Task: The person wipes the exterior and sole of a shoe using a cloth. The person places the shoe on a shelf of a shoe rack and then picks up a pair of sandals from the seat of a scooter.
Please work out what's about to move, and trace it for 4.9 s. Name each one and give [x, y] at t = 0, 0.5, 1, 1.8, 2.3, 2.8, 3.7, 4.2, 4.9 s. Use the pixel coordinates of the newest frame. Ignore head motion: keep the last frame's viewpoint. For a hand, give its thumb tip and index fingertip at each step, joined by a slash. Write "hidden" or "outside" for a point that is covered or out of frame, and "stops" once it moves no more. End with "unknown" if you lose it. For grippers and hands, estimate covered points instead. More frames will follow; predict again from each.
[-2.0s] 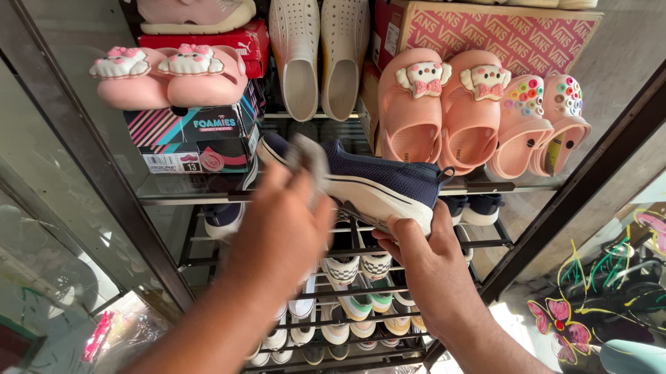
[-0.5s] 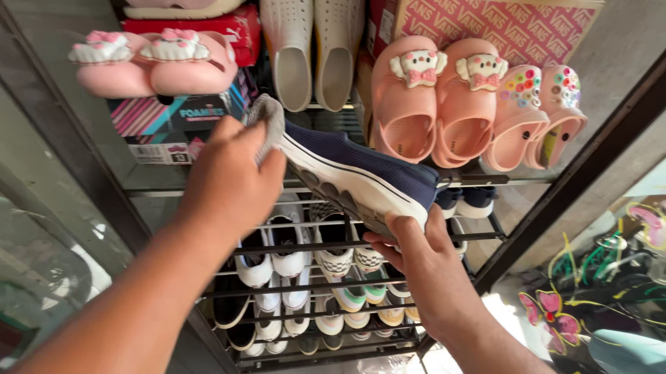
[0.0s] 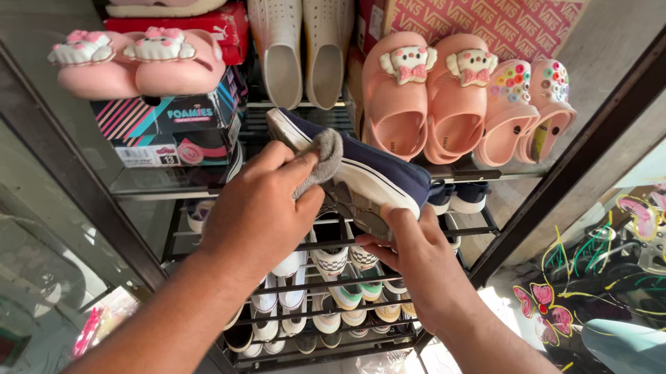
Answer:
navy slip-on shoe with white sole: [356, 170] [337, 160] [351, 176] [352, 175] [336, 173] [312, 190] [319, 137] [308, 135] [295, 130]
grey cloth: [324, 159] [352, 183] [316, 165] [286, 138] [304, 166] [281, 174] [294, 234] [261, 144] [260, 189]
left hand: [317, 189]/[315, 154] [346, 224]/[361, 179] [304, 182]/[317, 149] [287, 162]/[289, 124] [307, 184]/[309, 147] [282, 197]/[281, 167] [295, 248]/[314, 226] [274, 185]/[266, 135] [261, 220]/[267, 173]
right hand: [395, 215]/[375, 214] [383, 219]/[378, 204] [381, 222]/[381, 206] [384, 234]/[371, 221] [352, 238]/[374, 218] [335, 227]/[332, 215] [334, 153]/[320, 157] [326, 164]/[316, 157] [309, 164]/[295, 166]

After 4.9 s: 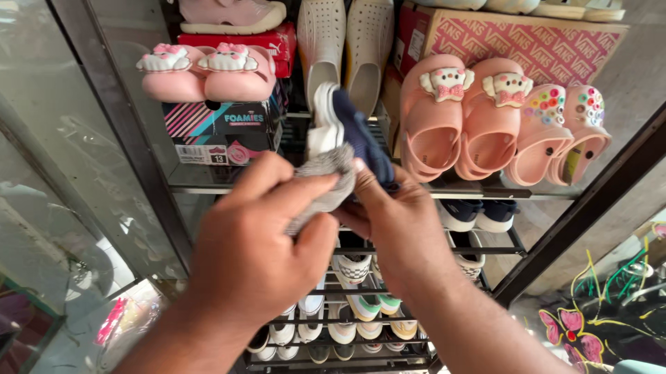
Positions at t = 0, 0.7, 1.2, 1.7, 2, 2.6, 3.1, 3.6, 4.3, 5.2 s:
navy slip-on shoe with white sole: [349, 133] [349, 144] [370, 161] [426, 166] [401, 129] [423, 173] [388, 182] [395, 183] [378, 196] [379, 194]
grey cloth: [328, 179] [313, 150] [327, 162] [432, 83] [356, 103] [416, 109] [329, 117] [378, 145] [371, 158] [387, 166]
left hand: [327, 206]/[335, 165] [313, 176]/[312, 141] [322, 205]/[326, 155] [428, 140]/[454, 82] [355, 147]/[372, 97] [398, 165]/[426, 123] [328, 144]/[328, 115] [379, 169]/[380, 141] [373, 178]/[372, 150] [389, 203]/[409, 175]
right hand: [360, 164]/[345, 166] [346, 170]/[335, 174] [380, 147]/[351, 155] [449, 121]/[402, 119] [500, 134]/[446, 126] [466, 179]/[423, 188] [488, 200]/[441, 185] [443, 206]/[388, 206] [388, 223]/[379, 208] [386, 222]/[372, 221]

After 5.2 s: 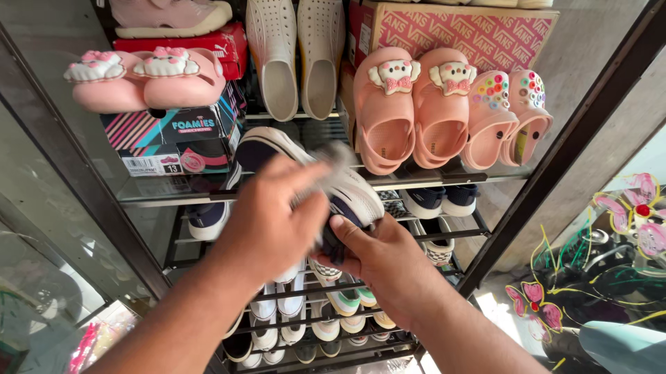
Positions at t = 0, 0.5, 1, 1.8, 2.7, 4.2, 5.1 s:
navy slip-on shoe with white sole: [333, 192] [335, 196] [337, 195] [338, 207] [350, 204] [346, 195] [332, 180]
grey cloth: [331, 164] [325, 156] [323, 166] [319, 165] [351, 177] [328, 142] [306, 126]
left hand: [335, 201]/[353, 171] [322, 186]/[327, 151] [326, 193]/[327, 167] [318, 184]/[322, 162] [345, 203]/[352, 174] [317, 155]/[326, 137] [307, 137]/[307, 119]
right hand: [341, 219]/[328, 219] [340, 227]/[338, 215] [339, 229]/[328, 238] [357, 216]/[343, 219] [364, 216]/[342, 227] [382, 214]/[362, 233] [367, 228]/[341, 180]

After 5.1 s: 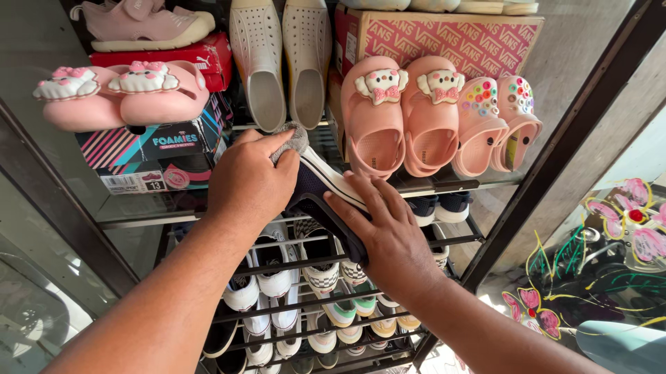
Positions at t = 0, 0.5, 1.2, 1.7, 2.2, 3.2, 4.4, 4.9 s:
grey cloth: [292, 138] [277, 127] [263, 140] [263, 141] [262, 144] [286, 138] [290, 138] [272, 139]
left hand: [293, 149]/[293, 131] [278, 138]/[278, 120] [269, 134]/[272, 130] [259, 141]/[261, 142] [262, 146]/[259, 149] [281, 148]/[288, 132] [290, 148]/[290, 128] [273, 136]/[275, 127]
right hand: [359, 239]/[329, 192] [351, 252]/[315, 205] [364, 276]/[321, 221] [364, 279]/[328, 225] [368, 280]/[327, 226] [345, 275]/[332, 224] [355, 263]/[337, 220] [342, 274]/[331, 228]

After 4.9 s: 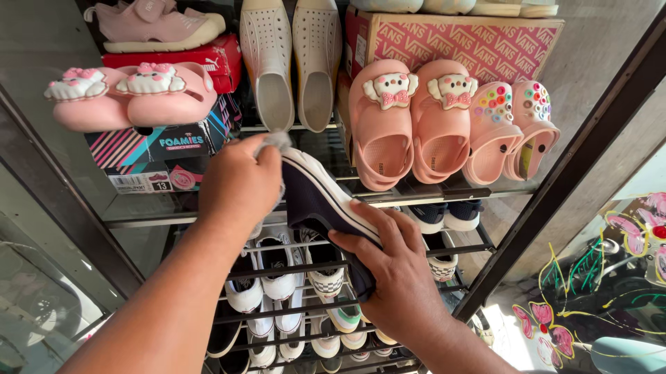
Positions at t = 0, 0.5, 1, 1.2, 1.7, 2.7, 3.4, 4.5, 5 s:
navy slip-on shoe with white sole: [321, 204] [316, 203] [330, 205] [320, 217] [323, 223] [327, 216] [331, 216] [312, 193] [288, 185]
grey cloth: [277, 144] [266, 143] [309, 157] [252, 146] [242, 179] [258, 176] [300, 196] [256, 251] [258, 232]
left hand: [278, 142]/[280, 132] [266, 146]/[271, 140] [303, 176]/[307, 151] [255, 147]/[258, 130] [237, 164]/[237, 174] [260, 160]/[259, 159] [294, 206]/[298, 197] [280, 185]/[280, 196] [245, 184]/[277, 181]
right hand: [345, 283]/[335, 236] [349, 281]/[336, 236] [363, 268]/[340, 227] [359, 291]/[351, 248] [365, 294]/[366, 254] [364, 234]/[375, 221] [362, 229]/[373, 224] [329, 199]/[369, 182] [341, 210]/[382, 172]

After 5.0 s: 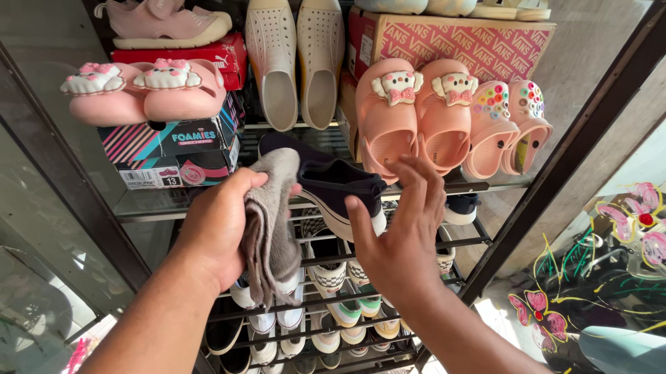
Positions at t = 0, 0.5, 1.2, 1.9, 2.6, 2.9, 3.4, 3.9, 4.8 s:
navy slip-on shoe with white sole: [325, 183] [325, 183] [325, 183] [325, 183] [325, 183] [332, 185] [336, 197] [340, 199] [345, 187]
grey cloth: [271, 223] [310, 233] [310, 274] [292, 280] [267, 163] [292, 187] [305, 171] [312, 169] [301, 155]
left hand: [259, 176]/[287, 175] [293, 198]/[315, 192] [307, 241]/[298, 236] [276, 218]/[303, 216] [277, 152]/[270, 141] [297, 189]/[296, 180] [294, 181]/[301, 171] [295, 179]/[304, 170] [311, 179]/[301, 156]
right hand: [353, 201]/[394, 165] [338, 204]/[327, 192] [327, 235]/[307, 206] [310, 222]/[311, 208] [344, 244]/[392, 182] [345, 239]/[383, 190] [347, 249]/[388, 198] [351, 248]/[394, 198] [359, 216]/[371, 208]

